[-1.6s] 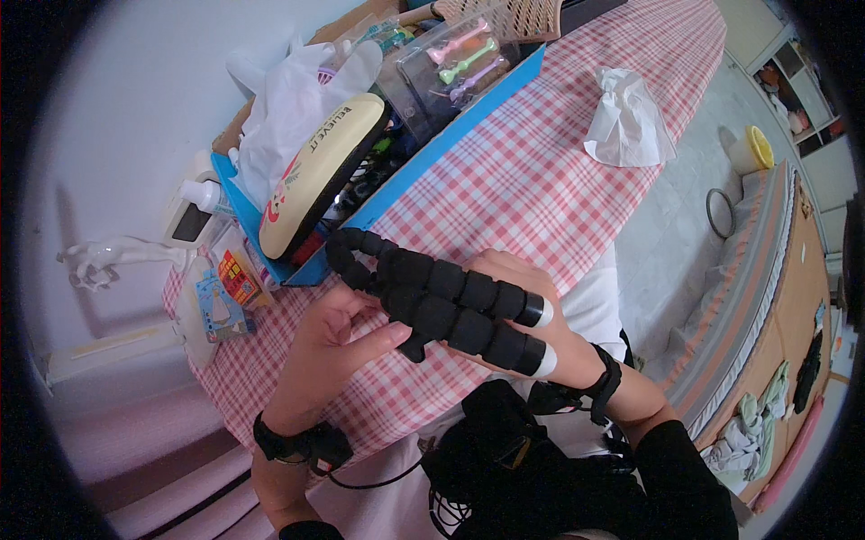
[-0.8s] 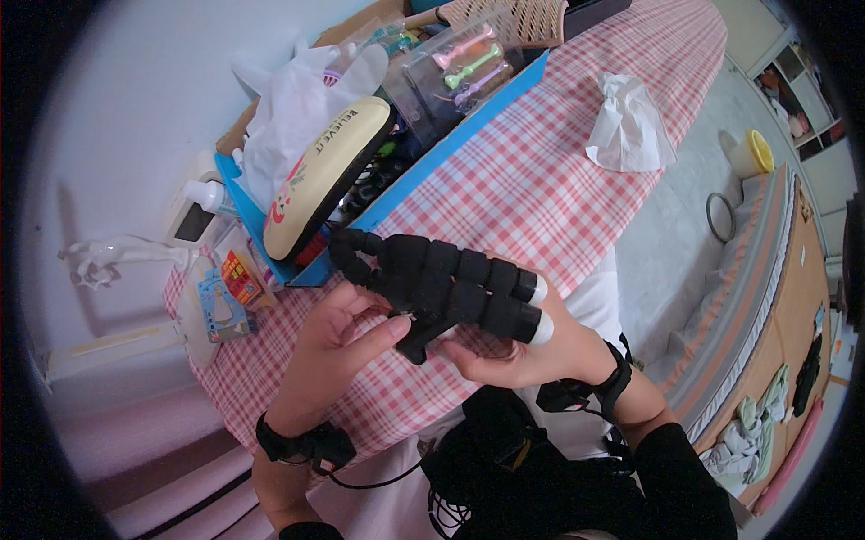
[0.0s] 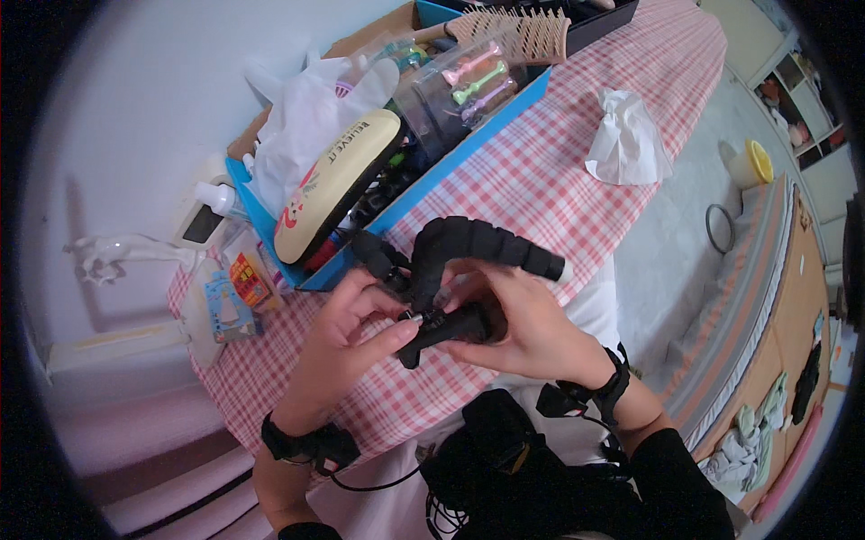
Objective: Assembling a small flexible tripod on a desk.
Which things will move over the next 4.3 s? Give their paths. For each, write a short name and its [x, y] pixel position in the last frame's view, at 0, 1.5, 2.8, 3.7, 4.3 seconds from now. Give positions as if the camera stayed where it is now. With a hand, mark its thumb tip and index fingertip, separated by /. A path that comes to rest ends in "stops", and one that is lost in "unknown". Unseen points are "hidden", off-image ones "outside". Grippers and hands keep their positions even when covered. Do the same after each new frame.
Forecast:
black flexible tripod: [430, 277] [431, 37] [425, 22] stops
left hand: [410, 328]/[398, 275] [436, 304]/[452, 282] [398, 309]/[408, 293] [348, 345]/[355, 331] [369, 326]/[382, 309]
right hand: [454, 344]/[450, 270] [432, 50]/outside [512, 230]/[504, 209] [495, 231]/[479, 199] [501, 237]/[484, 203]

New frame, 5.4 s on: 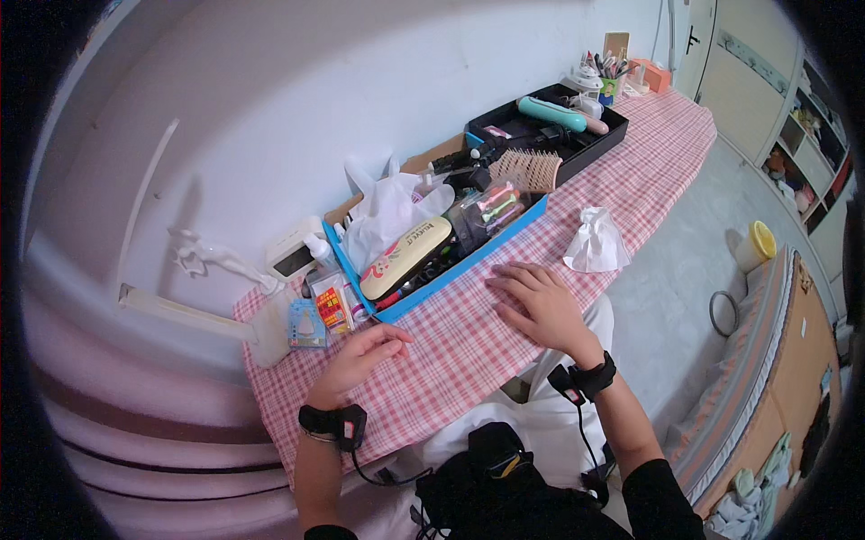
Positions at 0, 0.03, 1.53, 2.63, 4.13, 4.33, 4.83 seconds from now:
left hand: [398, 346]/[409, 343] [398, 346]/[409, 343] [396, 344]/[408, 325] [394, 341]/[407, 330] [390, 343]/[403, 335] stops

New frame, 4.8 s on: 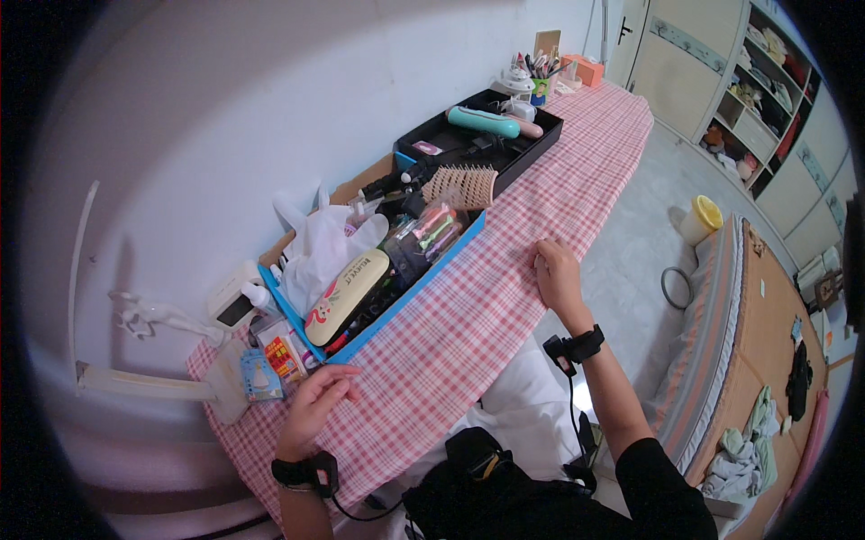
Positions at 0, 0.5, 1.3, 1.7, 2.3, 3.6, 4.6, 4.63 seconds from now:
crumpled white tissue: hidden hidden hidden hidden [513, 226] hidden [561, 275] [555, 274]
left hand: [345, 384]/[357, 374] [344, 386]/[355, 375] [326, 386]/[339, 385] stops
right hand: [539, 258]/[539, 263] [538, 260]/[537, 263] [545, 263]/[542, 266] [537, 258]/[537, 259] [494, 226]/[499, 220] [676, 248]/[672, 248] [568, 244]/[559, 254] [559, 243]/[551, 254]

